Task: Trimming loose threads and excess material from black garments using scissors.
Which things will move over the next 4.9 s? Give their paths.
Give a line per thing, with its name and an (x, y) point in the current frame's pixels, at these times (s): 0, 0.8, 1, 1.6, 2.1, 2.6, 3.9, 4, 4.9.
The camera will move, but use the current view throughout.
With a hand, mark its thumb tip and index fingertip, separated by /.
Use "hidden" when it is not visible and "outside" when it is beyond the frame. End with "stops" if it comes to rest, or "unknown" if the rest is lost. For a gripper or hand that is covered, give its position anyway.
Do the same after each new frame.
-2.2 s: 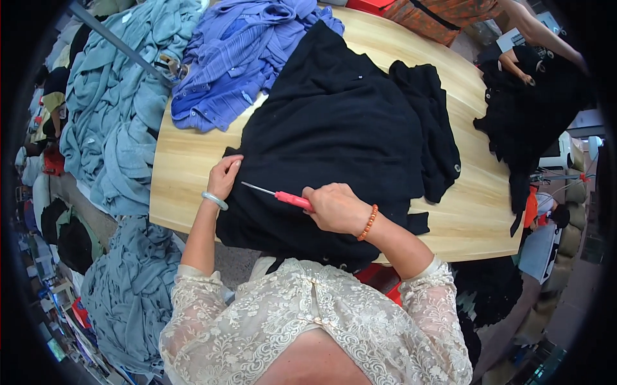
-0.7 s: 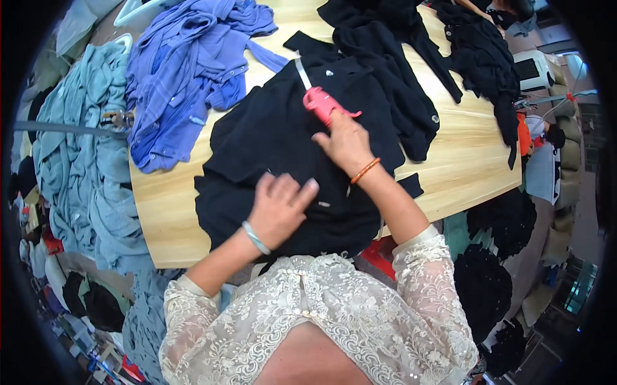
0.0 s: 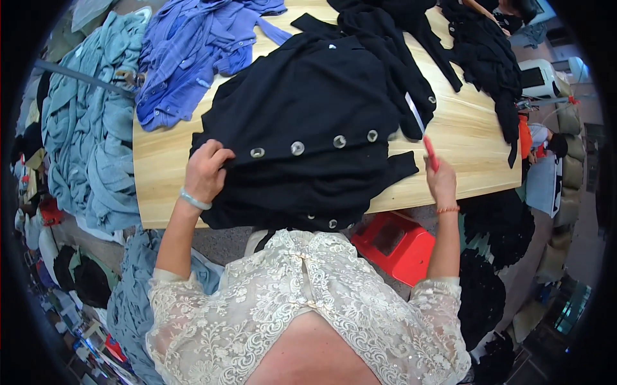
red-handled thread trimmer: (429, 149) (291, 192) (328, 187) (338, 196) (355, 190) (375, 195) (396, 202) (395, 201) (415, 221)
black buttoned cardigan: (304, 111) (286, 114) (291, 112) (300, 112) (304, 112) (304, 112) (331, 105) (332, 106) (379, 98)
left hand: (227, 169)/(233, 157) (230, 177)/(226, 170) (248, 165)/(241, 150) (264, 166)/(264, 152) (295, 158)/(296, 142) (330, 155)/(333, 140) (367, 140)/(371, 134) (365, 140)/(370, 135) (430, 112)/(427, 105)
right hand: (425, 160)/(431, 163) (313, 202)/(311, 192) (344, 200)/(336, 190) (346, 207)/(348, 198) (359, 204)/(362, 197) (376, 209)/(379, 203) (396, 215)/(398, 215) (396, 215)/(398, 216) (412, 225)/(409, 236)

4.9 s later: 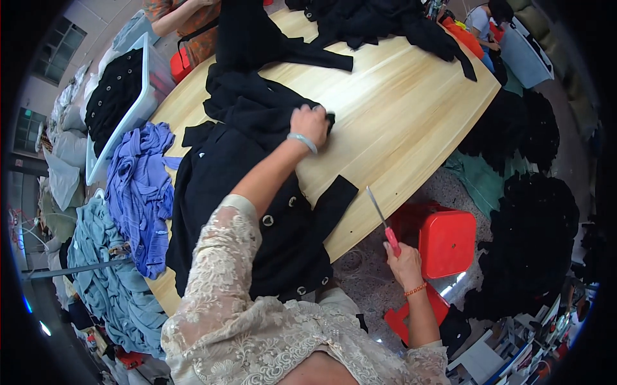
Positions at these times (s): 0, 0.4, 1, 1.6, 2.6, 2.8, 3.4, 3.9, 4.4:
red-handled thread trimmer: (390, 236) (365, 198) (217, 201) (231, 66) outside hidden (168, 177) (213, 276) (286, 199)
black buttoned cardigan: (265, 108) (192, 73) (188, 178) (142, 194) (191, 150) (163, 172) (215, 240) (202, 229) (186, 225)
left hand: (328, 122)/(321, 117) (91, 77)/(96, 69) (163, 220)/(165, 209) (81, 261)/(78, 243) (152, 200)/(141, 195) (103, 272)/(88, 255) (227, 302)/(214, 288) (213, 294)/(199, 269) (128, 310)/(128, 303)
right hand: (387, 244)/(394, 253) (361, 205)/(362, 208) (225, 235)/(219, 205) (244, 102)/(240, 84) outside outside (179, 196)/(184, 189) (226, 307)/(212, 278) (305, 222)/(297, 201)

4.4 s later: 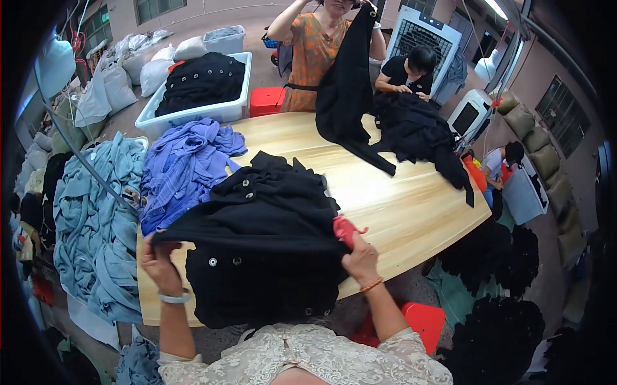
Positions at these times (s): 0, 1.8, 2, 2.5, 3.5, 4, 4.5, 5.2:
red-handled thread trimmer: (344, 231) (318, 260) (359, 262) (305, 262) (342, 281) (302, 275) (332, 270) (326, 245)
black buttoned cardigan: (265, 212) (264, 228) (264, 228) (264, 228) (264, 228) (264, 228) (264, 228) (270, 226)
left hand: (158, 238)/(162, 233) (324, 269)/(329, 250) (312, 267)/(309, 241) (254, 249)/(248, 233) (273, 268)/(277, 246) (272, 266)/(276, 245) (263, 246)/(265, 227) (229, 192)/(226, 186)
right hand: (350, 252)/(351, 236) (327, 270)/(328, 262) (366, 272)/(367, 266) (315, 269)/(316, 263) (344, 291)/(351, 288) (311, 285)/(319, 282) (334, 277)/(338, 271) (320, 251)/(327, 261)

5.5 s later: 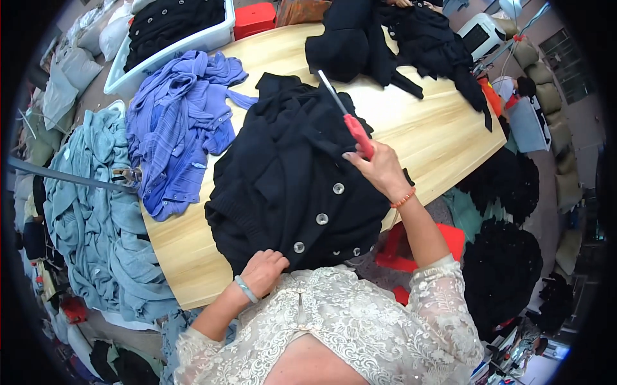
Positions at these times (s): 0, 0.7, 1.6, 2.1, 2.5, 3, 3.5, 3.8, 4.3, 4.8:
red-handled thread trimmer: (356, 131) (430, 94) (346, 252) (370, 244) (367, 251) (378, 244) (389, 242) (402, 232) (402, 232) (383, 214)
black buttoned cardigan: (294, 188) (306, 154) (293, 179) (300, 176) (300, 176) (309, 169) (308, 162) (304, 158) (309, 155) (294, 131)
left hand: (278, 274)/(286, 267) (250, 238)/(246, 231) (271, 250)/(272, 248) (298, 238)/(293, 225) (307, 233)/(305, 226) (325, 226)/(327, 223) (342, 209)/(346, 206) (367, 188)/(368, 179) (374, 181)/(374, 169) (348, 173)/(350, 169)
right hand: (345, 155)/(361, 154) (408, 115)/(414, 125) (359, 258)/(360, 250) (380, 253)/(377, 246) (379, 256)/(376, 249) (389, 252)/(389, 246) (398, 252)/(400, 248) (406, 242)/(408, 238) (407, 244)/(407, 239) (384, 232)/(384, 229)

